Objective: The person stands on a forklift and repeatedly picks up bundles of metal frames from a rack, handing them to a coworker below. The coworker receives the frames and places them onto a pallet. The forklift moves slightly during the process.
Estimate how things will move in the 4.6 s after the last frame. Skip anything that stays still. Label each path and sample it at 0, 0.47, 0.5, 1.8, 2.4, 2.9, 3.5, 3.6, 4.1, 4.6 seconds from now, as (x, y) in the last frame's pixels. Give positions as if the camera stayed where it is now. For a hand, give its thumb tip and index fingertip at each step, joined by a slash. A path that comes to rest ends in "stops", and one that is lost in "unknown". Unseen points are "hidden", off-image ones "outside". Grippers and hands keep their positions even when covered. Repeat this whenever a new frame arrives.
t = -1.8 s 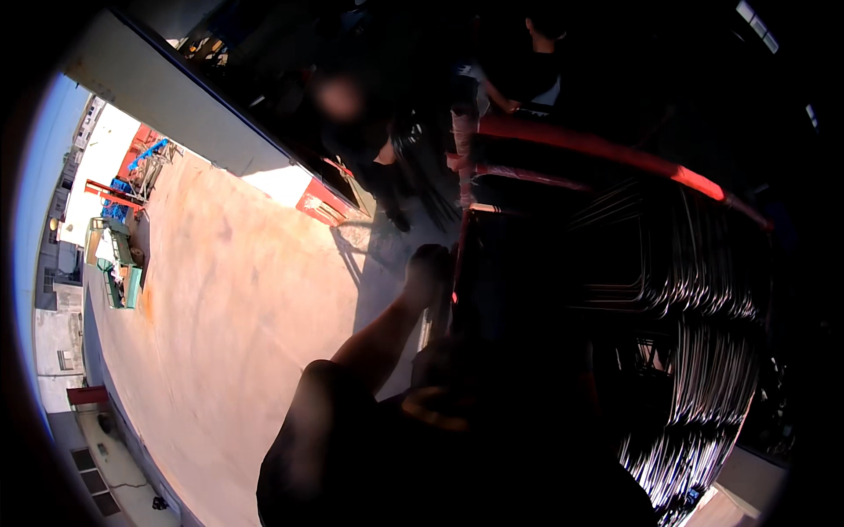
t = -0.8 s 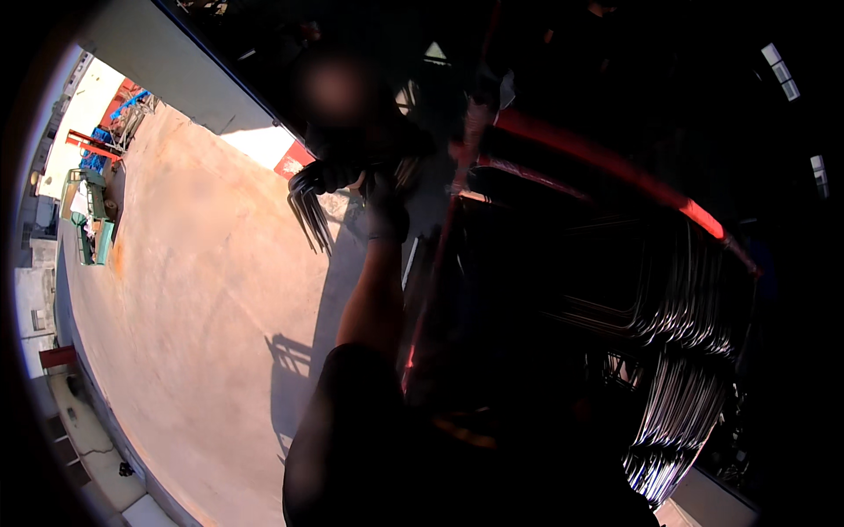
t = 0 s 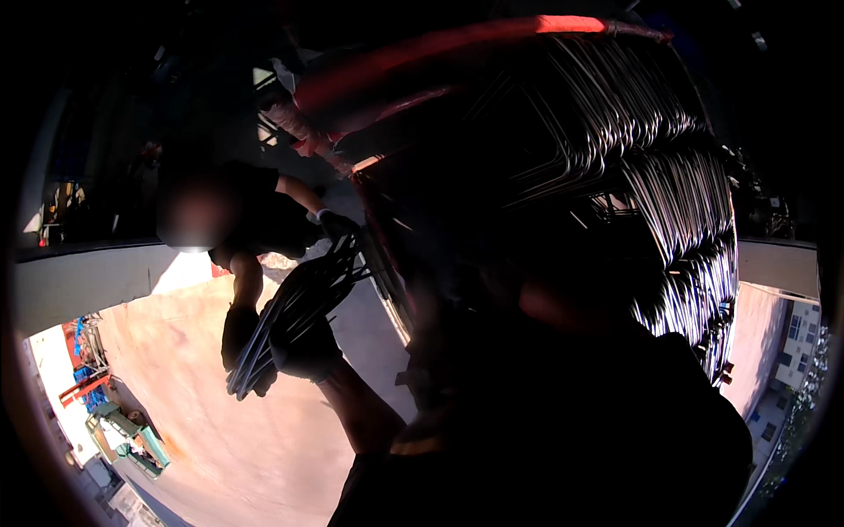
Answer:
bundle of U-shaped metal frames: (301, 306) (408, 368) (419, 369) (607, 259) (646, 261) (623, 246) (620, 224) (633, 235) (624, 251) (628, 245)
loose bent metal frames: hidden hidden hidden hidden hidden hidden (667, 424) (667, 424) (586, 443) (622, 445)
left hand: (279, 315)/(283, 295) (376, 385)/(370, 341) (386, 387)/(380, 343) (605, 259)/(612, 249) (627, 258)/(631, 245) (613, 240)/(616, 222) (609, 244)/(598, 251) (610, 277)/(600, 279) (633, 280)/(625, 275) (637, 289)/(622, 275)
right hand: (454, 273)/(446, 271) (437, 304)/(421, 312) (441, 306)/(425, 315) (591, 280)/(581, 267) (623, 362)/(643, 344) (643, 366)/(653, 352) (640, 357)/(655, 343) (637, 359)/(652, 347) (590, 471)/(583, 461) (626, 449)/(616, 443)

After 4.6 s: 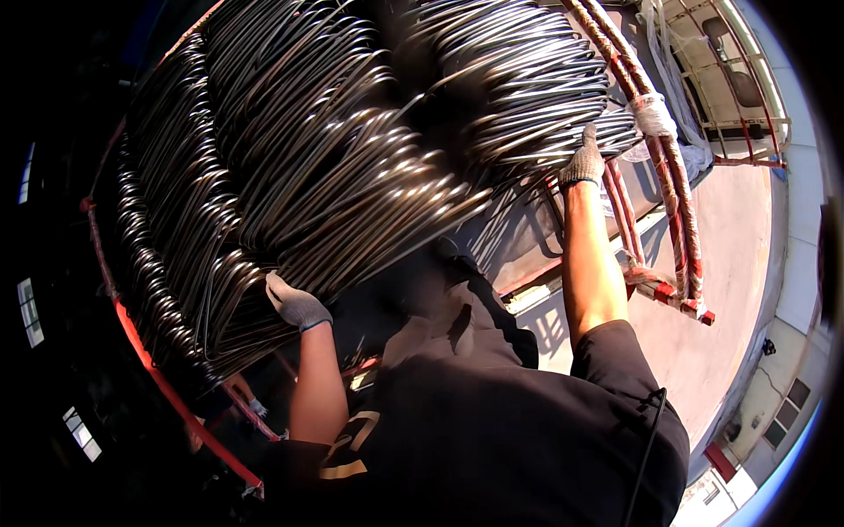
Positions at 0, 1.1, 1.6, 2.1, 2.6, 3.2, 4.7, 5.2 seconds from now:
bundle of U-shaped metal frames: hidden hidden (312, 443) (312, 443) (312, 443) (312, 443) (355, 475) (312, 451)
loose bent metal frames: (574, 155) (519, 183) (525, 205) hidden hidden hidden hidden hidden
left hand: (268, 274)/(272, 269) (302, 257)/(315, 251) (311, 338)/(316, 332) (319, 417)/(316, 418) (341, 480)/(341, 480) (327, 478)/(325, 477) (301, 524)/(290, 509) (268, 491)/(259, 475)
right hand: (592, 125)/(583, 132) (454, 164)/(485, 168) (453, 163)/(495, 139) (317, 276)/(305, 248) (279, 347)/(259, 340) (305, 419)/(299, 417) (325, 421)/(347, 440) (311, 393)/(325, 418)

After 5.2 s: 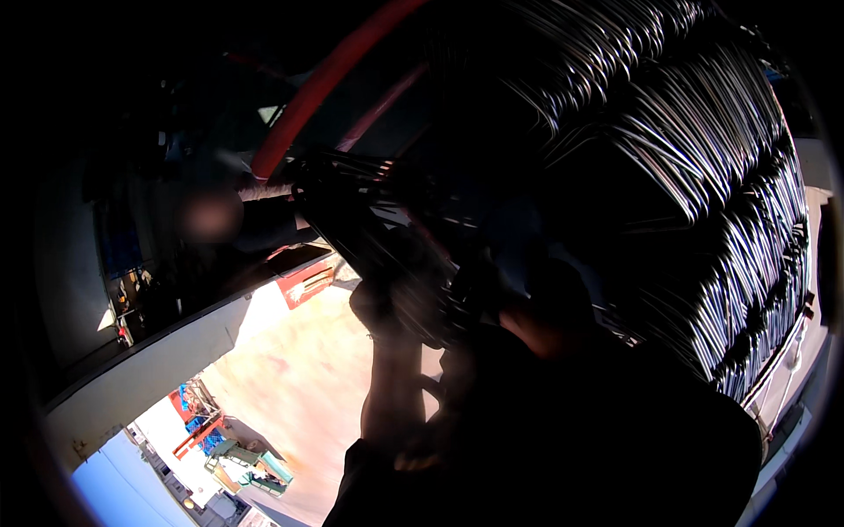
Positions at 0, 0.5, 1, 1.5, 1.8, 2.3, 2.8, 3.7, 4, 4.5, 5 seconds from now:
bundle of U-shaped metal frames: (376, 257) (422, 172) (476, 132) (475, 106) (480, 99) (480, 99) (480, 99) hidden hidden hidden hidden
bundle of U-shaped metal frames: hidden hidden hidden hidden hidden hidden hidden (204, 368) (204, 368) (254, 381) (284, 427)
left hand: (381, 278)/(403, 239) (438, 151)/(461, 121) (481, 95)/(487, 88) (479, 95)/(467, 86) (465, 182)/(457, 161) (414, 251)/(414, 251) (364, 269)/(362, 265) (297, 286)/(305, 270) (281, 290)/(285, 275) (318, 304)/(292, 314) (322, 419)/(313, 383)
right hand: (487, 245)/(444, 266) (475, 183)/(463, 185) (526, 167)/(514, 166) (536, 179)/(525, 183) (541, 189)/(534, 197) (495, 206)/(488, 216) (466, 227)/(463, 233) (452, 248)/(450, 256) (380, 241)/(373, 236) (266, 295)/(281, 275) (375, 396)/(373, 392)

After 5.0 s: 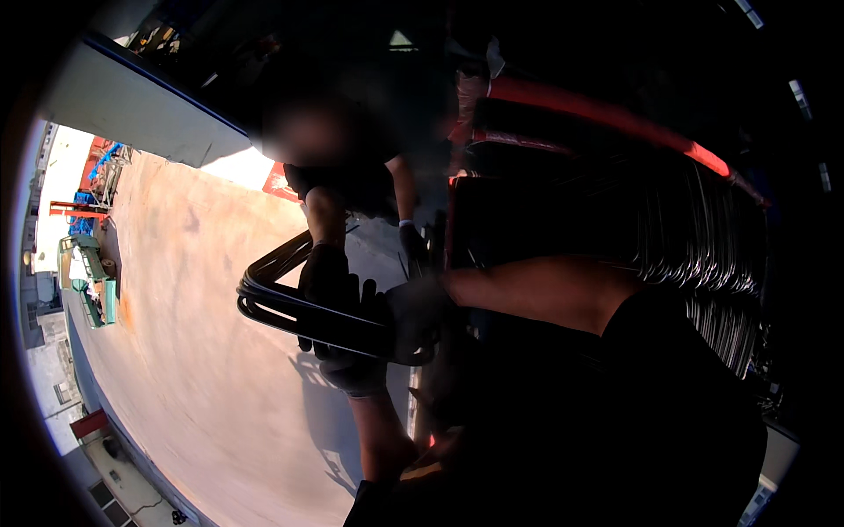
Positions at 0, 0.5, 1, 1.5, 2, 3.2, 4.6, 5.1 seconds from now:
bundle of U-shaped metal frames: (330, 316) (422, 399) (553, 392) (613, 318) (621, 250) (623, 220) stops
left hand: (330, 334)/(342, 287) (320, 365)/(368, 296) (498, 368)/(537, 303) (600, 259)/(621, 237) (612, 192)/(620, 195) (561, 241)/(558, 232) (496, 291)/(488, 282) (509, 293)/(502, 284)
right hand: (408, 353)/(395, 345) (426, 423)/(406, 401) (497, 365)/(465, 381) (529, 316)/(523, 318) (565, 274)/(557, 264) (600, 350)/(585, 346) (594, 335)/(589, 324) (583, 332)/(582, 315)

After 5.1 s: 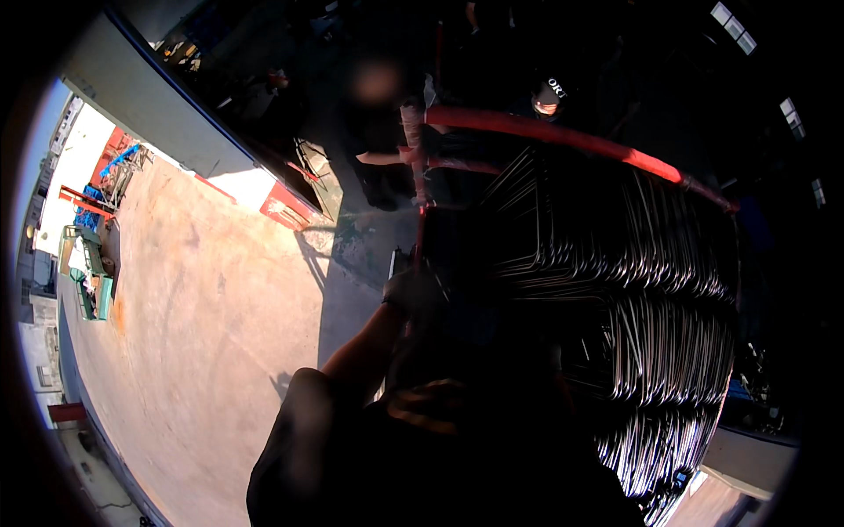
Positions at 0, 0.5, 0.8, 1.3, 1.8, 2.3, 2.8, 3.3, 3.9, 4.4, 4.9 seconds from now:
left hand: (435, 281)/(432, 276) (428, 272)/(426, 272) (421, 267)/(419, 264) (412, 263)/(413, 260) (412, 266)/(411, 265) (426, 278)/(422, 272) (427, 274)/(426, 267) (426, 280)/(427, 278) (429, 282)/(424, 276) (408, 259)/(416, 265) (363, 208)/(374, 213)
right hand: (526, 332)/(527, 318) (524, 334)/(529, 316) (525, 328)/(526, 315) (517, 330)/(530, 312) (513, 330)/(528, 311) (514, 340)/(526, 317) (525, 325)/(522, 322) (527, 326)/(520, 326) (523, 327)/(521, 322) (517, 330)/(517, 318) (505, 341)/(512, 325)

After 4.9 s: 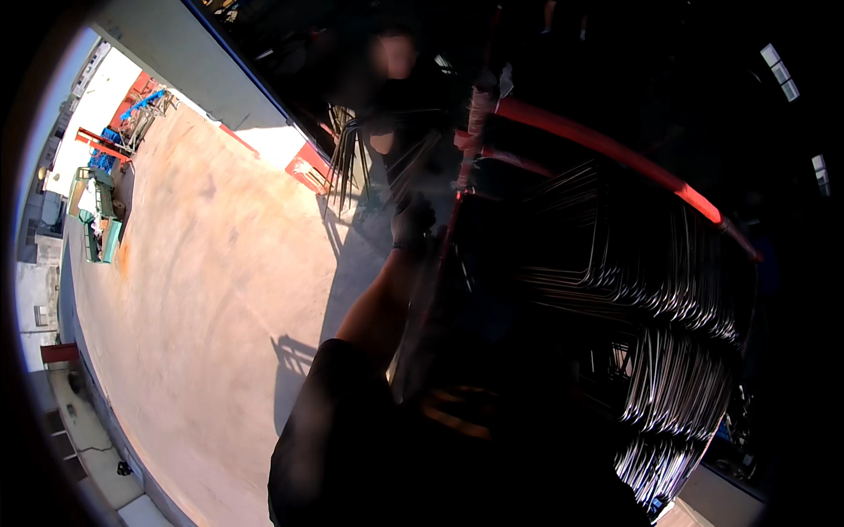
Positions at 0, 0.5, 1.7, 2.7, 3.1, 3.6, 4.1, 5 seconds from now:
bundle of U-shaped metal frames: (376, 138) (358, 170) (437, 272) (546, 225) (551, 233) (554, 231) (561, 221) (561, 221)
left hand: (414, 192)/(424, 198) (363, 165)/(369, 150) (471, 277)/(476, 278) (573, 213)/(581, 211) (576, 217)/(576, 212) (552, 202)/(557, 203) (489, 240)/(488, 242) (437, 245)/(429, 246)
right hand: (534, 350)/(542, 334) (530, 353)/(523, 353) (480, 322)/(461, 319) (521, 266)/(518, 254) (542, 290)/(526, 284) (548, 329)/(539, 324) (563, 324)/(555, 320) (559, 324)/(551, 323)

